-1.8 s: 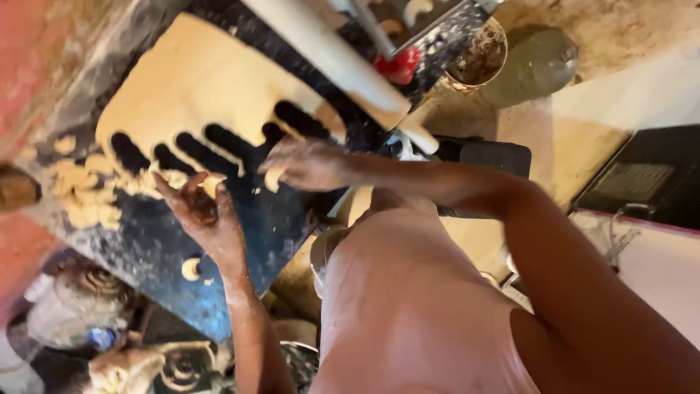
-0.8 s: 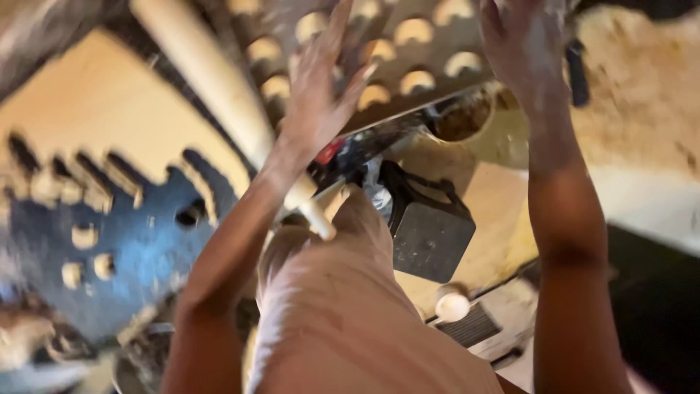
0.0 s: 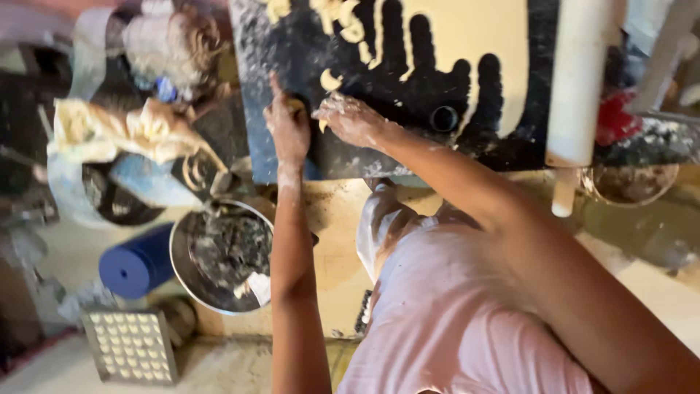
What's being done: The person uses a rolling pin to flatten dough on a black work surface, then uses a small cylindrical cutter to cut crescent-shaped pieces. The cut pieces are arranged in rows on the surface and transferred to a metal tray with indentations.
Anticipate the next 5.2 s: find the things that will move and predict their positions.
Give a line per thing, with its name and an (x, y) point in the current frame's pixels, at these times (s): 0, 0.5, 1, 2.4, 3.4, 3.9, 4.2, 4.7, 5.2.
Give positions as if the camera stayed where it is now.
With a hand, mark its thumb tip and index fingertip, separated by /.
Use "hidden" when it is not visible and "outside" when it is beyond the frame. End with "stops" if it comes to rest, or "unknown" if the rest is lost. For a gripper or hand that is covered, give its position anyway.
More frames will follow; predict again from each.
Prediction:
small cylindrical metal cutter: (443, 118) (443, 118) (443, 118) (446, 88) (417, 108) (422, 90) (437, 58) (431, 58) (410, 99)
crescent dough piece: (295, 106) (653, 27) hidden hidden hidden hidden hidden hidden hidden
crescent dough piece: hidden hidden hidden hidden hidden (356, 136) (349, 127) (337, 113) (326, 99)
left hand: (298, 111)/(286, 90) (633, 42)/outside outside (359, 72)/(344, 41) (364, 102)/(353, 77) (362, 137)/(355, 113) (340, 102)/(326, 83) (340, 100)/(323, 81) (344, 112)/(321, 90)

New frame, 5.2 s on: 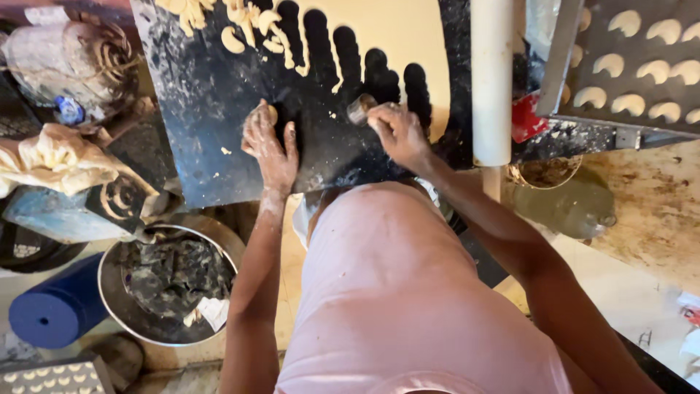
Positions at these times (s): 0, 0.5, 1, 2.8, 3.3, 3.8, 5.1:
small cylindrical metal cutter: (361, 109) (399, 71) (380, 48) hidden (392, 111) hidden (315, 13)
crescent dough piece: hidden (340, 123) (311, 114) (539, 31) hidden hidden hidden
left hand: (293, 126)/(264, 105) (339, 132)/(321, 92) (314, 124)/(290, 92) (537, 37)/outside unknown
right hand: (373, 119)/(371, 115) (422, 90)/(406, 82) (390, 69)/(380, 57) (575, 71)/(585, 50) unknown

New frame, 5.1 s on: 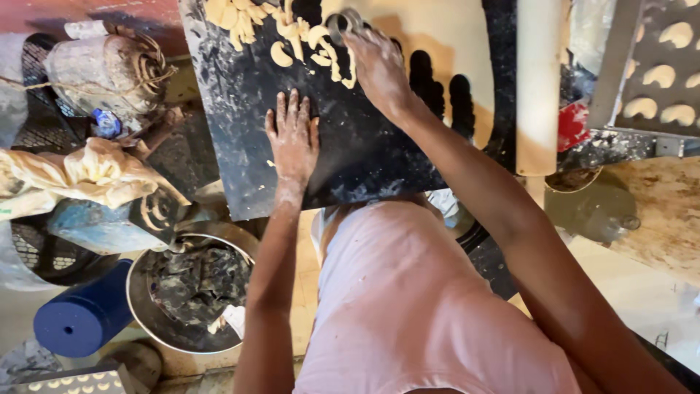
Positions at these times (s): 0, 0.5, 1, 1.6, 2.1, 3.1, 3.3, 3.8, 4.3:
small cylindrical metal cutter: (343, 25) outside outside (380, 113) (327, 11) (338, 73) (359, 146) (440, 138) (440, 138)
crescent dough piece: hidden hidden hidden (330, 136) (328, 130) (313, 122) (310, 126) (328, 132) (546, 42)
crescent dough piece: hidden hidden hidden hidden hidden hidden (342, 150) (370, 152) (600, 36)
left hand: (316, 121)/(305, 99) (319, 108)/(308, 84) (315, 105)/(305, 83) (312, 143)/(298, 113) (327, 138)/(317, 108) (316, 131)/(294, 103) (311, 135)/(287, 107) (330, 134)/(316, 114) (532, 56)/(563, 23)
right hand: (358, 51)/(347, 36) (353, 24)/(343, 8) (348, 18)/(338, 18) (387, 128)/(384, 124) (337, 21)/(333, 10) (356, 76)/(350, 74) (371, 156)/(370, 155) (375, 154)/(369, 140) (597, 57)/(611, 37)

